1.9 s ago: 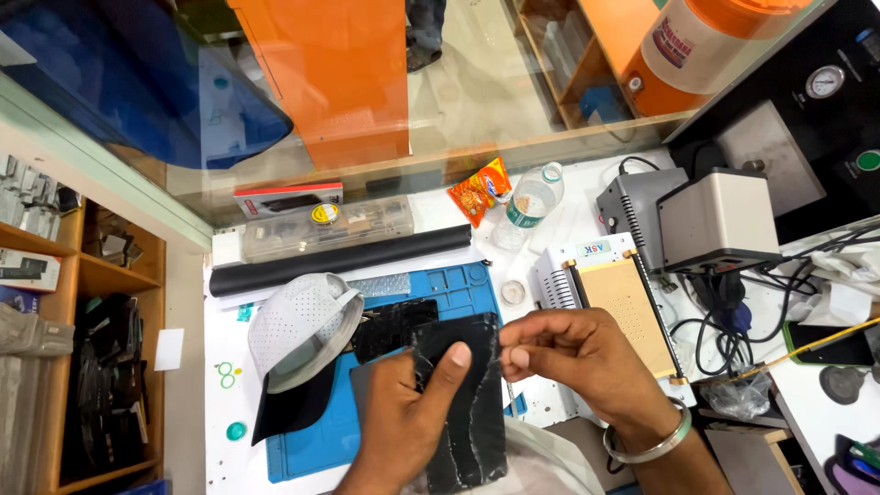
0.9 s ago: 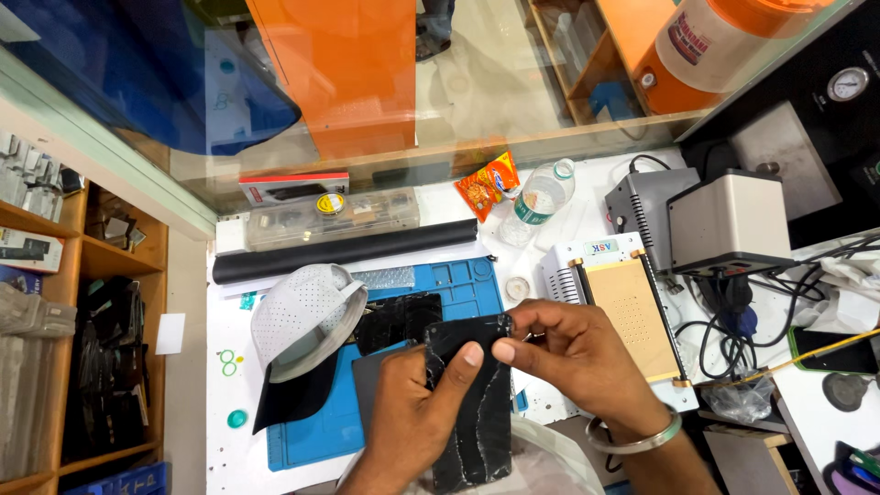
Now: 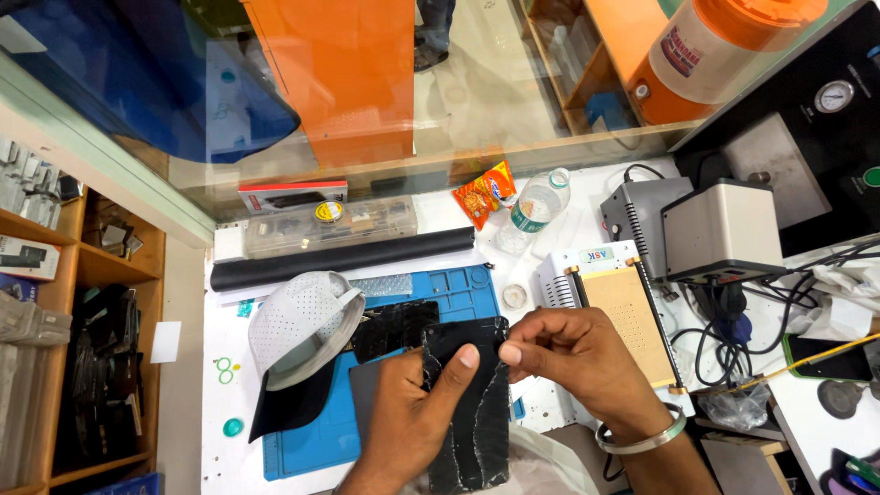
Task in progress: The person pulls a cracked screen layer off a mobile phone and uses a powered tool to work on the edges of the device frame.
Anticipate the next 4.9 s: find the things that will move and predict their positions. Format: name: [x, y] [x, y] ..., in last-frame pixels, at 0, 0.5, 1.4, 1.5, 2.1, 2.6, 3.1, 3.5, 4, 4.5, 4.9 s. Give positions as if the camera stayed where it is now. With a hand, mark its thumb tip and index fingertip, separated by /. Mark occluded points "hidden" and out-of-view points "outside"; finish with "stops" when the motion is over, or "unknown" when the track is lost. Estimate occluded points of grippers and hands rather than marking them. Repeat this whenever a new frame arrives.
cracked black phone screen: [467, 404] [465, 395] [475, 406] [474, 409] [477, 395] [468, 397] [468, 395] [454, 390] [449, 392] [457, 395] [461, 395]
left hand: [470, 356]/[480, 380] [490, 329]/[471, 362] [494, 336]/[496, 359] [497, 336]/[491, 365] [492, 318]/[480, 349] [479, 324]/[465, 361] [473, 320]/[464, 356] [450, 310]/[457, 334] [448, 316]/[454, 329] [456, 320]/[457, 339] [461, 322]/[467, 341]
right hand: [511, 351]/[509, 353] [515, 343]/[505, 343] [509, 345]/[510, 333] [511, 345]/[511, 338] [509, 322]/[506, 320] [534, 329]/[535, 336] [586, 385]/[593, 401] [693, 478]/[691, 467] [520, 331]/[510, 320] [479, 358]/[491, 366] [497, 362]/[486, 353]

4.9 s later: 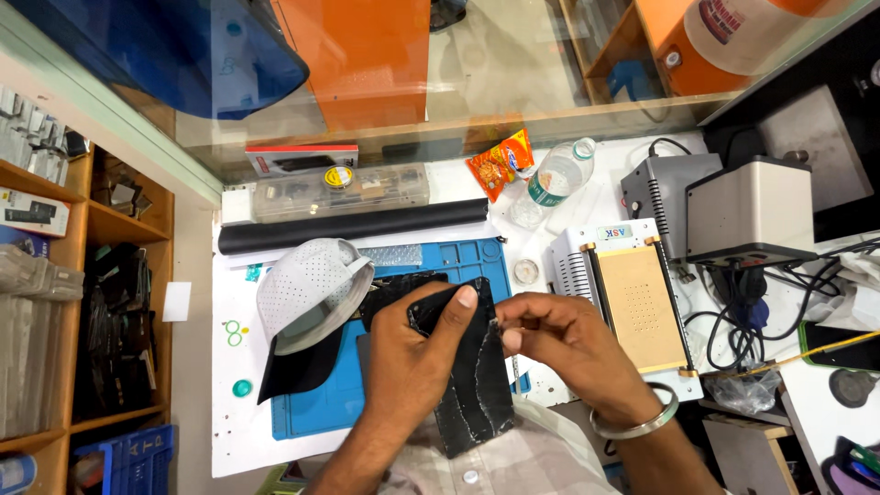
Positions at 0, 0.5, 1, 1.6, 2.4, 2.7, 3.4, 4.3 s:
right hand: [504, 336]/[494, 327] [498, 341]/[489, 327] [493, 338]/[504, 340] [498, 332]/[500, 329] [500, 334]/[492, 329] [500, 344]/[507, 337] [535, 354]/[527, 356] [538, 366]/[545, 364]

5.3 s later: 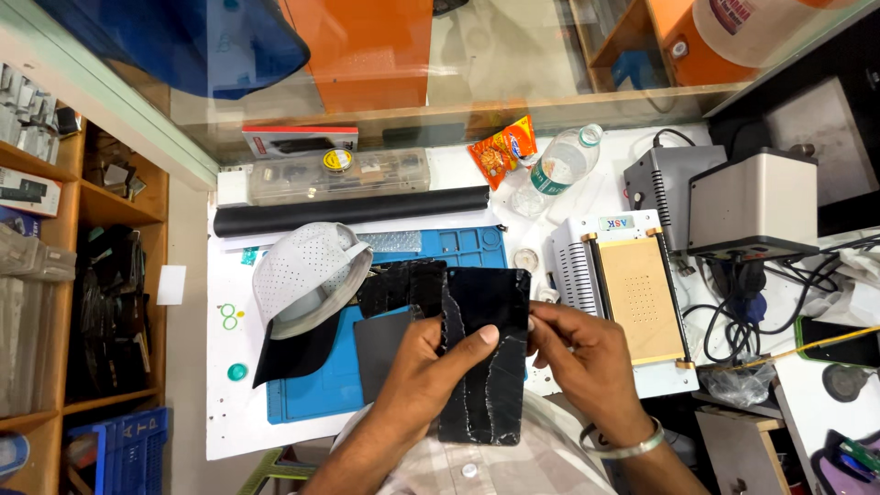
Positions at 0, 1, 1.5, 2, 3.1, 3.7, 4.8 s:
cracked black phone screen: [484, 356] [485, 305] [483, 296] stops
left hand: [494, 332]/[509, 338] [486, 278]/[518, 281] [489, 265]/[516, 282] [485, 266]/[509, 287] [482, 275]/[516, 276] [480, 262]/[504, 266] [479, 267]/[502, 270]
right hand: [532, 323]/[520, 307] [515, 290]/[506, 268] [524, 275]/[507, 253] [520, 280]/[498, 251] [521, 296]/[497, 244] [521, 280]/[487, 238] [530, 284]/[488, 238]

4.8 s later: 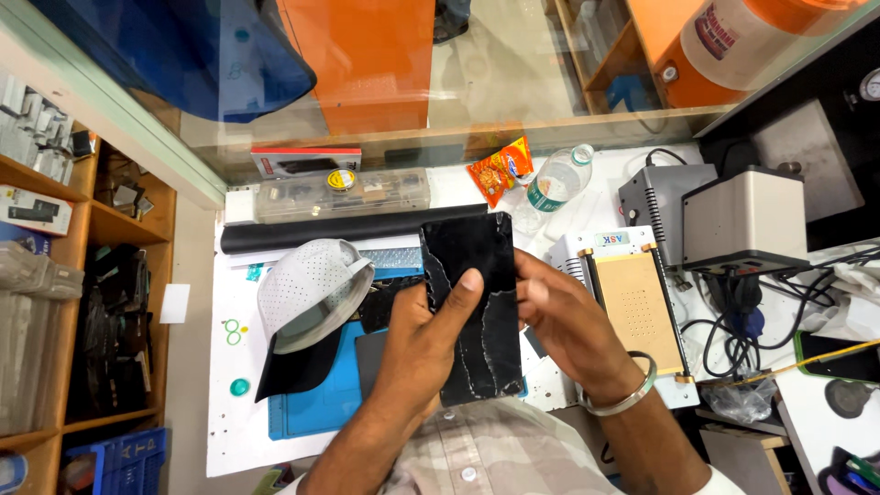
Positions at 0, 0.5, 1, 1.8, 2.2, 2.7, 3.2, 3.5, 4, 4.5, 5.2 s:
left hand: [472, 279]/[495, 282] [466, 277]/[495, 275] [468, 278]/[497, 278] [467, 272]/[495, 274] [463, 269]/[472, 304] [485, 275]/[480, 308] [483, 273]/[478, 305] [483, 274]/[473, 306] [468, 273]/[467, 311] [481, 270]/[474, 303] [467, 274]/[471, 302]
right hand: [523, 295]/[482, 250] [510, 305]/[481, 256] [510, 303]/[483, 255] [501, 303]/[511, 226] [488, 301]/[490, 280] [501, 296]/[504, 284] [499, 293]/[502, 289] [507, 306]/[510, 298] [505, 308]/[514, 289] [497, 297]/[499, 286] [509, 332]/[509, 319]

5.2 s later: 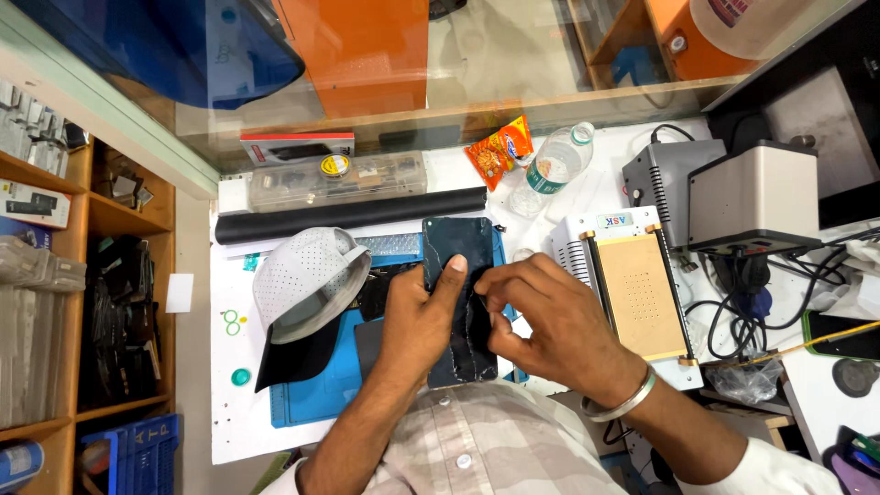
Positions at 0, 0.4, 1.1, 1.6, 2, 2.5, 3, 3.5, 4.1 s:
cracked black phone screen: [459, 301] [423, 283] [456, 291] [467, 290] [465, 293] [438, 286] [446, 291] stops
left hand: [460, 261]/[465, 289] [420, 242]/[446, 252] [464, 259]/[452, 300] [477, 259]/[470, 285] [472, 263]/[468, 288] [437, 245]/[459, 253] [443, 248]/[471, 258] [456, 256]/[454, 293] [453, 256]/[442, 293]
right hand: [502, 319]/[501, 306] [534, 306]/[531, 313] [493, 286]/[489, 269] [492, 289]/[496, 280] [498, 307]/[503, 299] [530, 295]/[527, 302] [515, 267]/[517, 278] [487, 285]/[487, 273] [492, 307]/[495, 297]

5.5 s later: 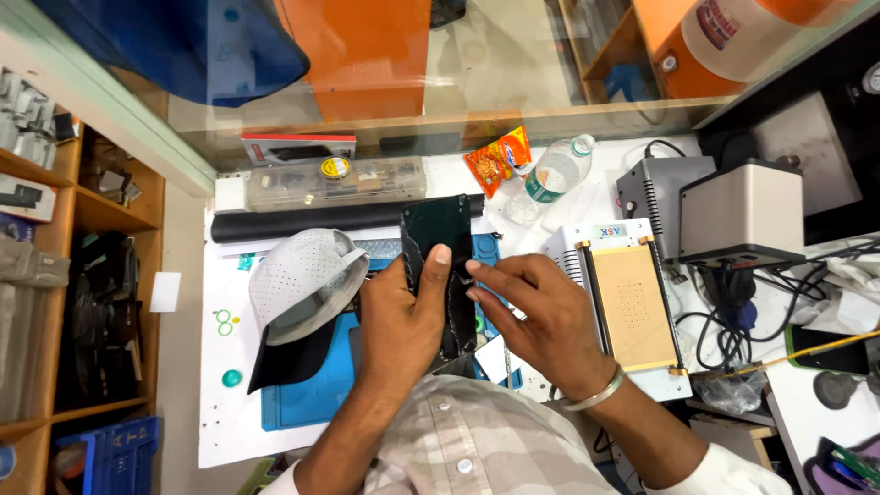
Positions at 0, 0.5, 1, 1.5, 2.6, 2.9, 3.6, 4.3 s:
cracked black phone screen: [441, 282] [445, 286] [422, 289] [445, 295] [463, 307] [457, 302] [442, 356] [440, 391]
left hand: [445, 250]/[448, 269] [452, 254]/[448, 275] [416, 253]/[446, 251] [441, 249]/[474, 253] [459, 270]/[486, 269] [451, 264]/[480, 269] [450, 328]/[452, 316] [436, 367]/[438, 391]
right hand: [473, 299]/[473, 266] [478, 295]/[483, 285] [534, 291]/[529, 307] [515, 277]/[523, 288] [476, 292]/[479, 270] [484, 303]/[480, 270] [463, 335]/[463, 320] [467, 391]/[443, 369]

